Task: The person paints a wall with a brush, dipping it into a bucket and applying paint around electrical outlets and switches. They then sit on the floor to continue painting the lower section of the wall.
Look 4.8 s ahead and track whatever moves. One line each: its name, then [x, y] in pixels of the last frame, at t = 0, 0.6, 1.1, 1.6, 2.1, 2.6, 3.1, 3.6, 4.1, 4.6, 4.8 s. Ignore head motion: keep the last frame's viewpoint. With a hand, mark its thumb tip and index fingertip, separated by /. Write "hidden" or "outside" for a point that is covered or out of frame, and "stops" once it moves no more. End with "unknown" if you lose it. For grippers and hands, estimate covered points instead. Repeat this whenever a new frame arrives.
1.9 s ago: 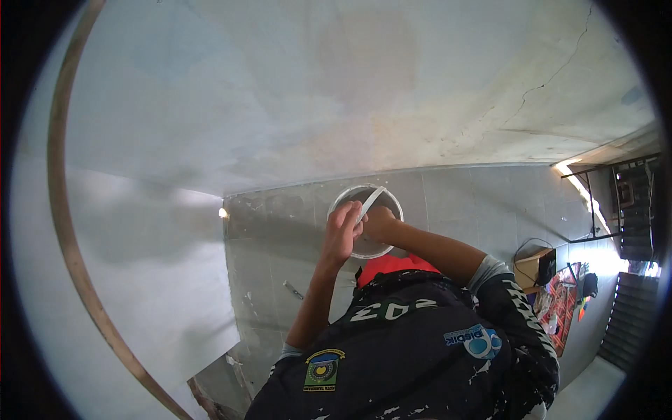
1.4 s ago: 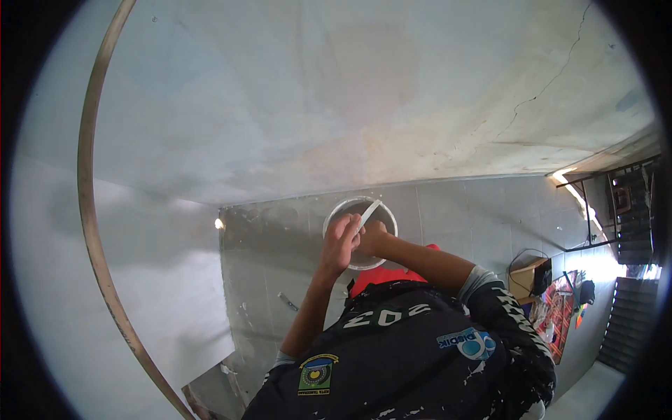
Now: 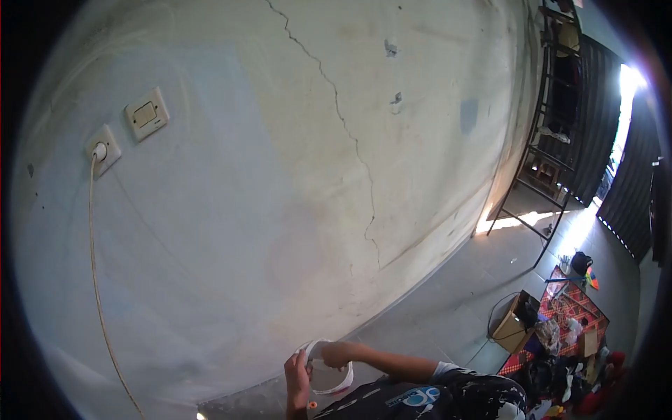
white paint bucket: [327, 366] [305, 353] [308, 355] [302, 365] stops
wide white paintbrush: [318, 364] [335, 340] [321, 207] [263, 81] [256, 69] [261, 55] [311, 210] [272, 111] [312, 222] [269, 134] [255, 85]
left hand: [300, 347]/[309, 356] [281, 337]/[294, 345] [279, 338]/[291, 345] [273, 347]/[288, 355] [275, 346]/[288, 353] [280, 345]/[292, 353] [280, 350]/[291, 357] stops
right hand: [335, 364]/[332, 362] [357, 338]/[353, 346] [348, 222]/[340, 228] [284, 103]/[280, 93] [272, 80]/[271, 71] [282, 56]/[281, 48] [326, 222]/[322, 213] [285, 104]/[285, 95] [322, 239]/[318, 222] [284, 134]/[285, 123] [272, 105]/[271, 96]

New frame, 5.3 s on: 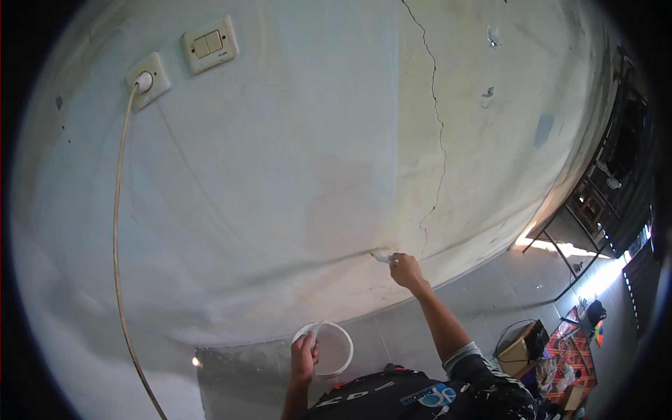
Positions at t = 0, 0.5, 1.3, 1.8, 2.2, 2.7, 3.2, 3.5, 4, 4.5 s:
white paint bucket: [326, 350] [330, 349] [343, 344] [350, 356] [321, 370] [306, 367] [284, 369] [269, 365] stops
wide white paintbrush: [384, 257] outside [398, 251] outside [399, 182] [363, 304] [305, 342] [291, 365] [282, 372] [298, 366]
left hand: [309, 330]/[318, 340] [310, 329]/[318, 338] [326, 326]/[332, 336] [323, 340]/[331, 350] [305, 351]/[314, 359] [289, 352]/[297, 360] [273, 351]/[282, 362] [264, 354]/[272, 364] [254, 353]/[267, 361] [256, 355]/[270, 364]
right hand: [393, 256]/[393, 252] [425, 5]/[427, 1] [407, 248]/[406, 243] outside [403, 205]/[402, 192] [377, 313]/[375, 308] [323, 347]/[320, 336] [310, 369]/[304, 361] [290, 371]/[284, 367] [294, 378]/[292, 375]

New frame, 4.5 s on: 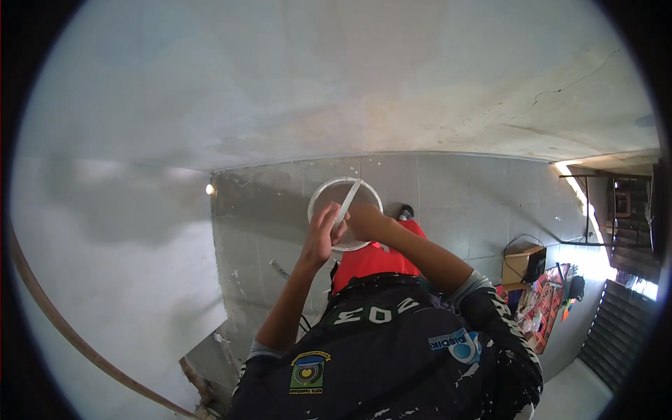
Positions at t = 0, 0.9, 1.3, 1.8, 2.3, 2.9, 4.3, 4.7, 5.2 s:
white paint bucket: [345, 214] [363, 184] [371, 181] [370, 180] [365, 181] [364, 181] [373, 187] stops
wide white paintbrush: [356, 208] [361, 194] [369, 191] [366, 186] [364, 185] [361, 184] [368, 189] stops
left hand: [333, 203]/[347, 216] [356, 188]/[360, 193] [367, 180]/[369, 184] [370, 169]/[371, 176] [364, 177]/[359, 176] [353, 173]/[348, 172] [358, 181]/[354, 175] stops
right hand: [356, 228]/[352, 222] [371, 198]/[367, 194] [377, 195]/[373, 191] [376, 190]/[374, 188] [369, 187]/[368, 186] [370, 182]/[368, 182] [374, 194]/[374, 193] stops

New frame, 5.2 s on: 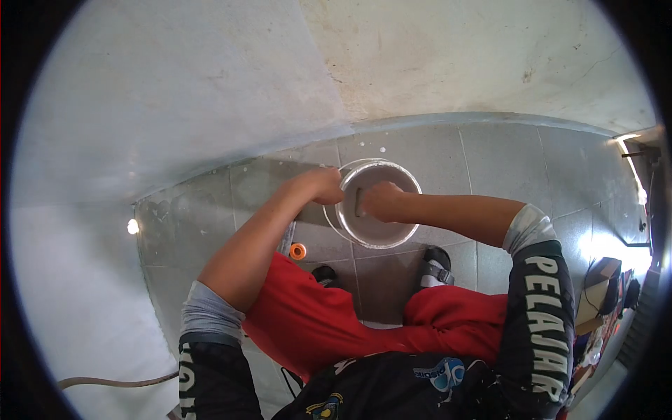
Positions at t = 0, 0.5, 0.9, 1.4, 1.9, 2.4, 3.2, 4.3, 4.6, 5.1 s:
white paint bucket: [378, 205] [379, 205] [379, 204] [378, 206] [371, 230] [360, 242] [348, 237] stops
wide white paintbrush: [361, 203] [378, 210] [400, 198] [404, 194] [395, 212] [393, 177] [376, 148] [369, 151] [367, 148] [366, 145]
left hand: [338, 192]/[327, 181] [332, 198]/[322, 186] [342, 205]/[333, 181] [334, 206]/[328, 185] [333, 215]/[335, 200] [316, 237]/[312, 224] [292, 265]/[286, 260] [304, 249]/[300, 235] [305, 249]/[304, 233] [306, 249]/[312, 231]
right hand: [380, 209]/[378, 209] [404, 200]/[412, 204] [431, 186]/[434, 195] [437, 183]/[437, 194] [425, 191]/[423, 204] [430, 174]/[427, 190] [378, 164]/[377, 168] [372, 166]/[375, 168] [370, 163]/[372, 165] [367, 158]/[368, 161]

